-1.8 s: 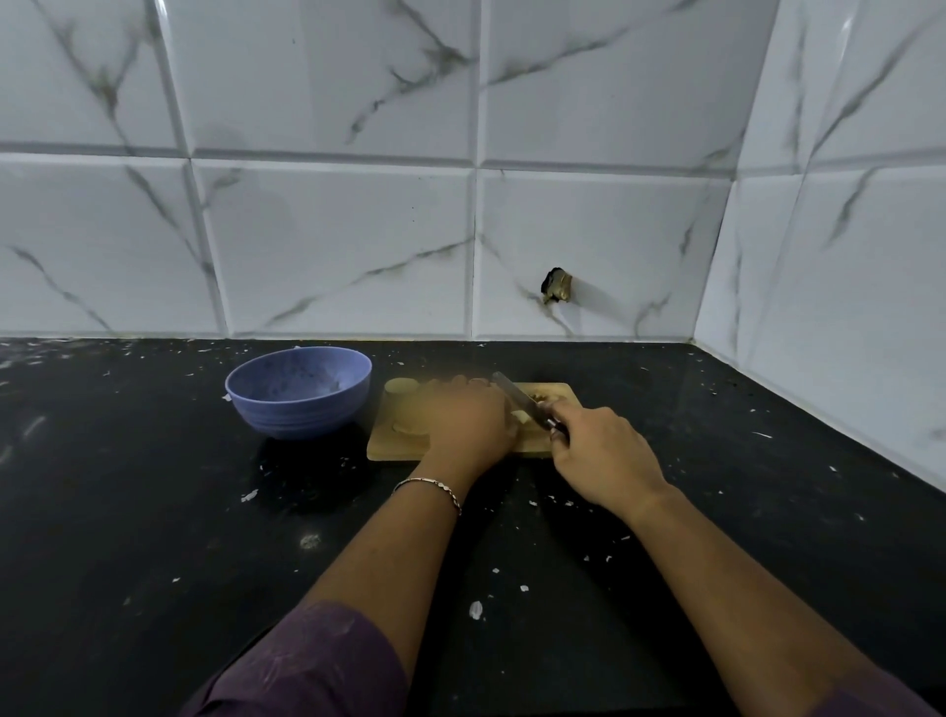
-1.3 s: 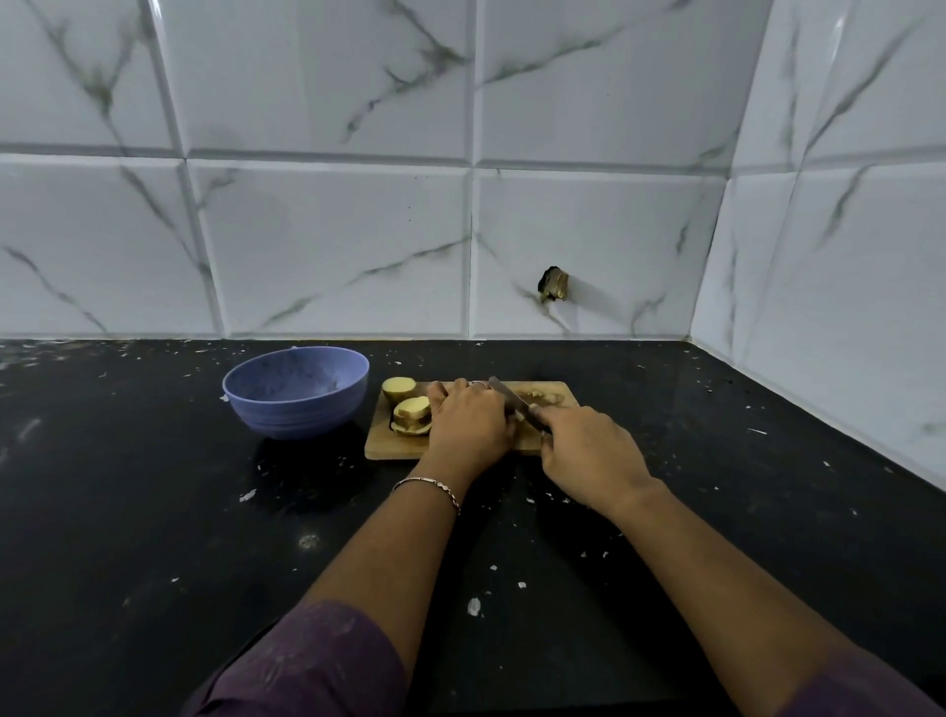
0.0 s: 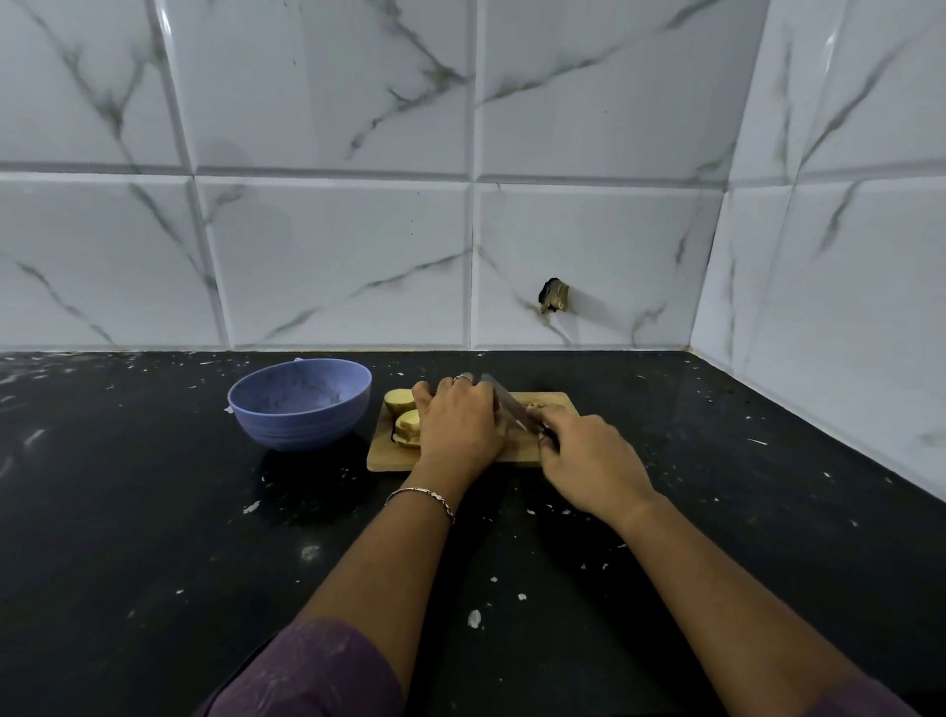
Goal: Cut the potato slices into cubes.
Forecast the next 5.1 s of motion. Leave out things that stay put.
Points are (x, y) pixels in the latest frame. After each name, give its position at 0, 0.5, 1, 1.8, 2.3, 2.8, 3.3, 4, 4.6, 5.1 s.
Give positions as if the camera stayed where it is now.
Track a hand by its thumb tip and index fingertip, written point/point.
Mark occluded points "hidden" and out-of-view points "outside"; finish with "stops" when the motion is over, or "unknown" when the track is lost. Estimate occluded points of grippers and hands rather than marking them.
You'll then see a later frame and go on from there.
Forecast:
kitchen knife with black handle: (523, 415) (546, 409) (536, 423) (539, 414) (526, 427) (518, 429) (520, 422) (539, 415) (530, 428) (526, 421)
potato slice in pieces: hidden hidden hidden (521, 428) (510, 429) (498, 429) (486, 430) (507, 428) stops
left hand: (500, 404)/(490, 396) (523, 421)/(526, 411) (517, 417)/(506, 415) (513, 418)/(503, 416) (509, 413)/(515, 414) (509, 415)/(502, 417) (463, 407)/(477, 400) (503, 418)/(497, 416) stops
right hand: (539, 430)/(522, 407) (561, 425)/(549, 404) (550, 436)/(533, 412) (558, 434)/(542, 407) (539, 437)/(526, 421) (544, 444)/(517, 412) (539, 438)/(523, 417) (551, 428)/(542, 414) (537, 439)/(531, 432) (546, 443)/(534, 428)

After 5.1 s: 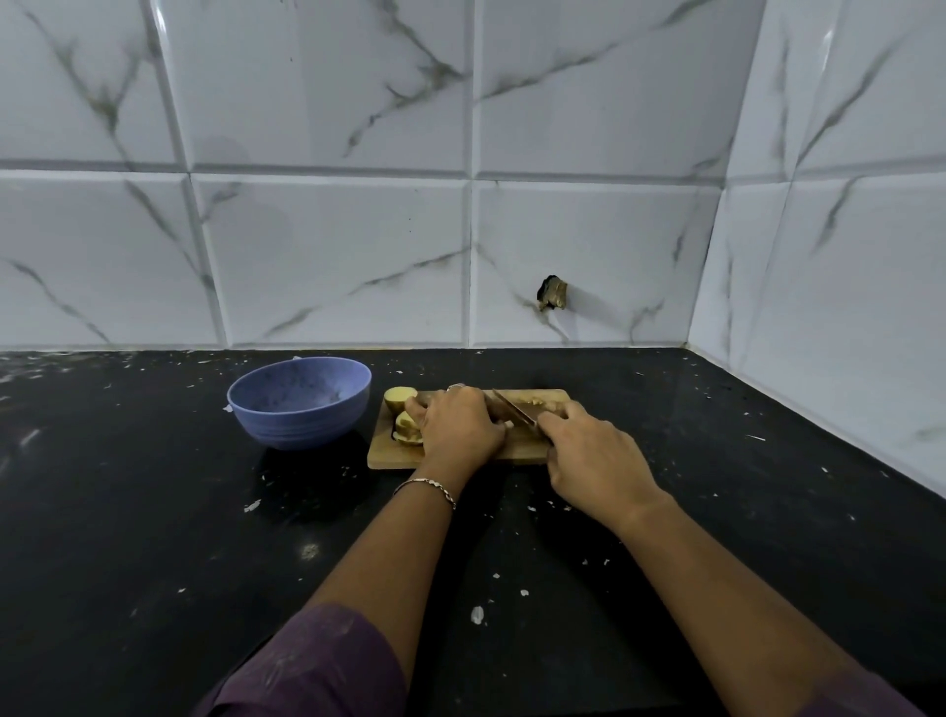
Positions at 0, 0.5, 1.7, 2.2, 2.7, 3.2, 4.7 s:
potato slice in pieces: (507, 424) (509, 423) (486, 424) (493, 424) (491, 425) (493, 428) (500, 424)
left hand: (502, 416)/(491, 417) (499, 415)/(489, 414) (466, 408)/(466, 398) (480, 415)/(479, 412) (484, 412)/(474, 411) (489, 419)/(479, 413) (494, 418)/(498, 411)
right hand: (546, 440)/(534, 425) (538, 434)/(536, 423) (530, 432)/(533, 416) (548, 440)/(544, 422) (528, 437)/(522, 420) (527, 440)/(522, 441) (546, 426)/(538, 408)

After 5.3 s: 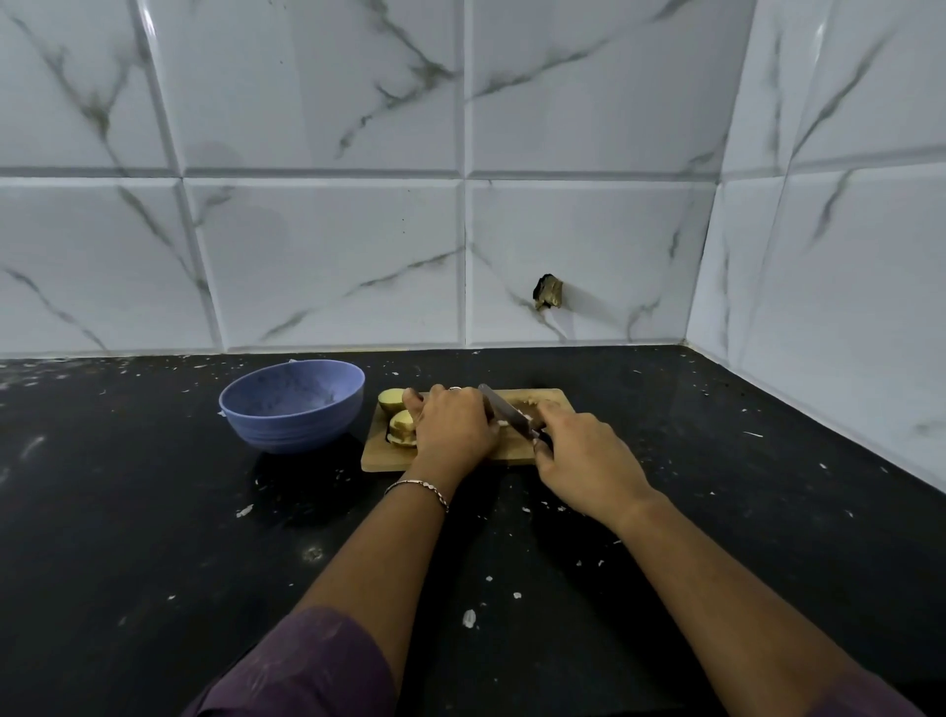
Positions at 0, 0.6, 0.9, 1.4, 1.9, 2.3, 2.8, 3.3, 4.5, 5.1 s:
kitchen knife with black handle: (519, 420) (506, 424) (521, 417) (511, 427) (523, 411) (504, 426) (522, 419) (516, 424) (517, 412) (517, 446)
potato slice in pieces: (500, 423) (494, 425) (500, 423) (496, 425) (497, 423) (470, 423) (489, 424) (491, 425) (497, 424) (526, 421)
left hand: (491, 412)/(480, 415) (483, 416)/(484, 412) (485, 416)/(477, 411) (486, 414)/(485, 413) (481, 401)/(478, 399) (461, 412)/(467, 399) (484, 414)/(481, 415) (479, 412)/(481, 408) (473, 421)/(485, 418) (481, 431)/(484, 425)
right hand: (531, 436)/(526, 422) (528, 438)/(505, 420) (537, 433)/(524, 419) (530, 442)/(514, 436) (542, 430)/(533, 428) (525, 444)/(514, 430) (537, 432)/(530, 417) (531, 436)/(526, 427) (535, 434)/(529, 421) (529, 470)/(516, 442)

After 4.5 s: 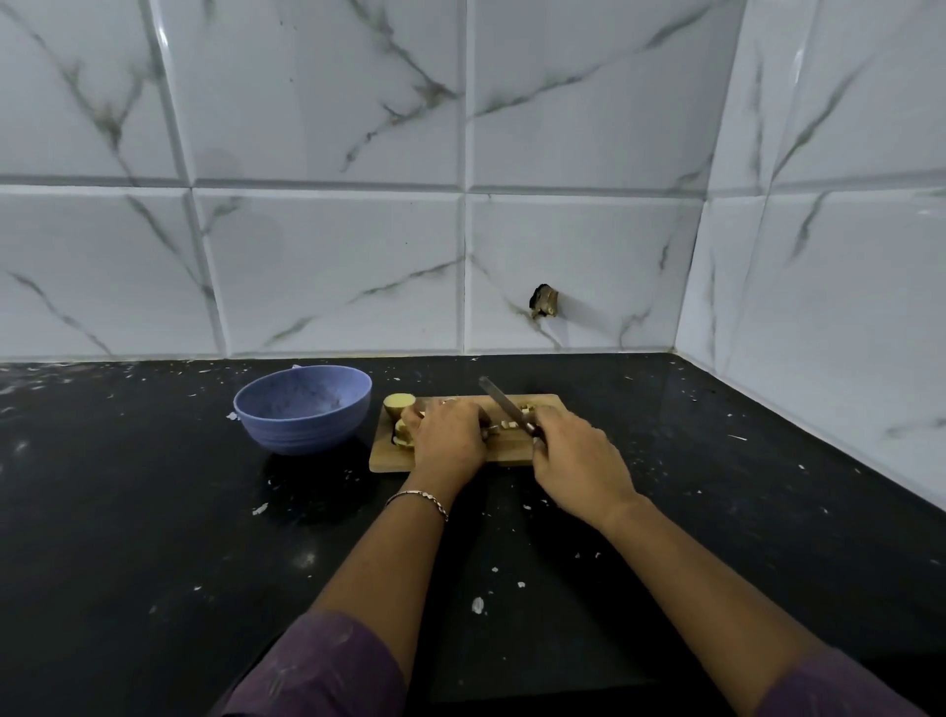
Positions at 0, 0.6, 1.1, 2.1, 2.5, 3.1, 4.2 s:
kitchen knife with black handle: (517, 415) (519, 447) (511, 447) (512, 442) (545, 395) (561, 394) (557, 397)
potato slice in pieces: (498, 427) (527, 424) (527, 424) (527, 424) (527, 424) (540, 424) (538, 421)
left hand: (475, 424)/(486, 422) (483, 433)/(485, 428) (492, 439)/(488, 436) (488, 440)/(484, 444) (492, 429)/(491, 418) (536, 422)/(538, 410) (545, 442)/(537, 437)
right hand: (535, 436)/(528, 424) (530, 470)/(517, 443) (523, 472)/(512, 448) (534, 468)/(518, 449) (571, 414)/(558, 397) (578, 417)/(573, 394) (577, 414)/(575, 402)

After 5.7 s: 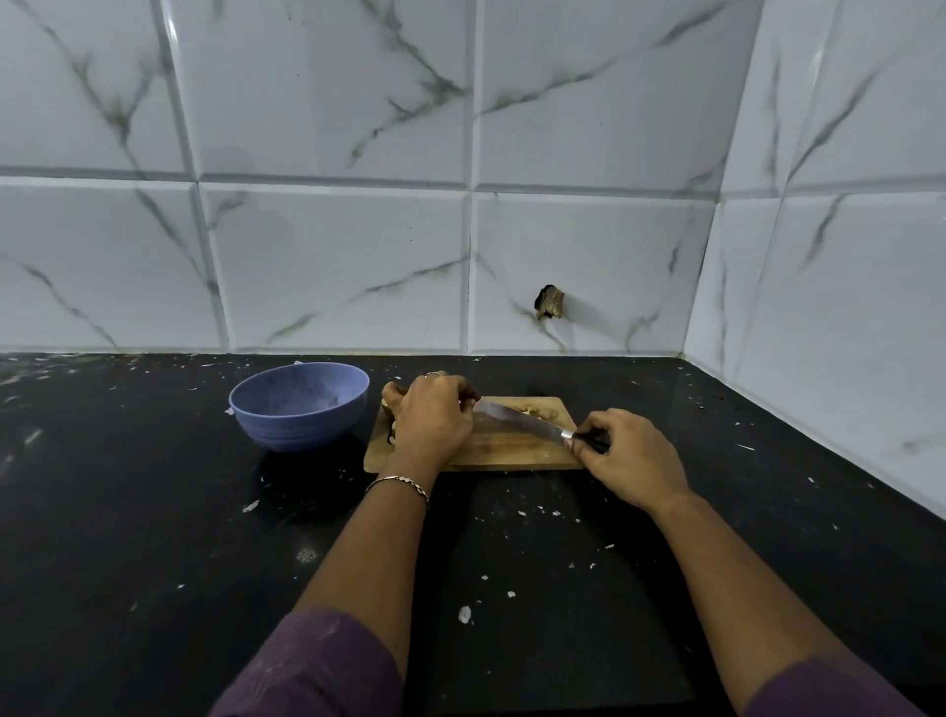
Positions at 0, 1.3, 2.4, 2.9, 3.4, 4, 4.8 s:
kitchen knife with black handle: (547, 429) (530, 427) (533, 419) (522, 427) (522, 431) (510, 429) (513, 435)
round potato slice: hidden (416, 418) (505, 436) stops
left hand: (465, 392)/(473, 388) (411, 426)/(414, 408) (498, 436)/(500, 429) (497, 427)/(483, 428) (498, 427)/(483, 432) (496, 428)/(487, 429) (508, 459)/(488, 430)
right hand: (571, 438)/(577, 435) (555, 440)/(559, 429) (556, 436)/(558, 423) (545, 449)/(530, 416) (545, 452)/(529, 428) (532, 461)/(515, 432) (533, 477)/(521, 454)

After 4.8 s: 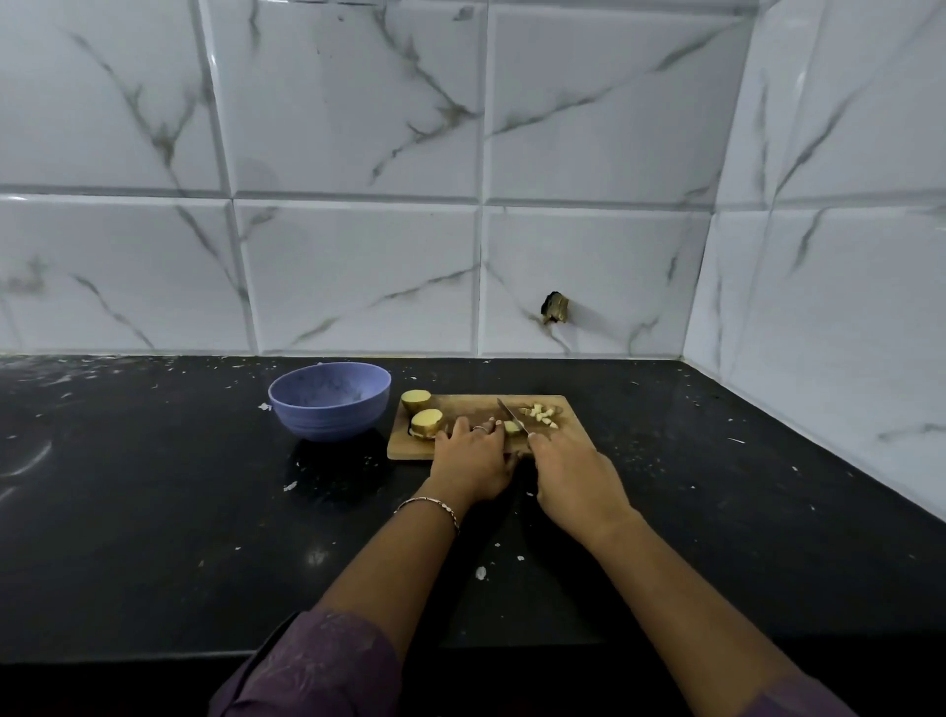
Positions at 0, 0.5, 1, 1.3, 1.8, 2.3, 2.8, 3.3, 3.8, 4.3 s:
kitchen knife with black handle: (522, 426) (527, 438) (523, 438) (517, 436) (514, 430) (515, 428) (516, 425) (507, 429) (535, 414) (537, 402)
left hand: (517, 448)/(499, 423) (516, 450)/(501, 416) (516, 451)/(501, 416) (516, 446)/(504, 419) (511, 450)/(498, 416) (499, 448)/(491, 416) (497, 442)/(490, 443) (499, 444)/(497, 439) (512, 443)/(505, 408) (527, 431)/(514, 429)
right hand: (540, 463)/(529, 442) (547, 466)/(540, 422) (538, 464)/(531, 427) (533, 458)/(521, 430) (535, 463)/(524, 422) (531, 457)/(522, 418) (533, 449)/(524, 416) (526, 452)/(513, 418) (552, 438)/(543, 413) (552, 422)/(544, 399)

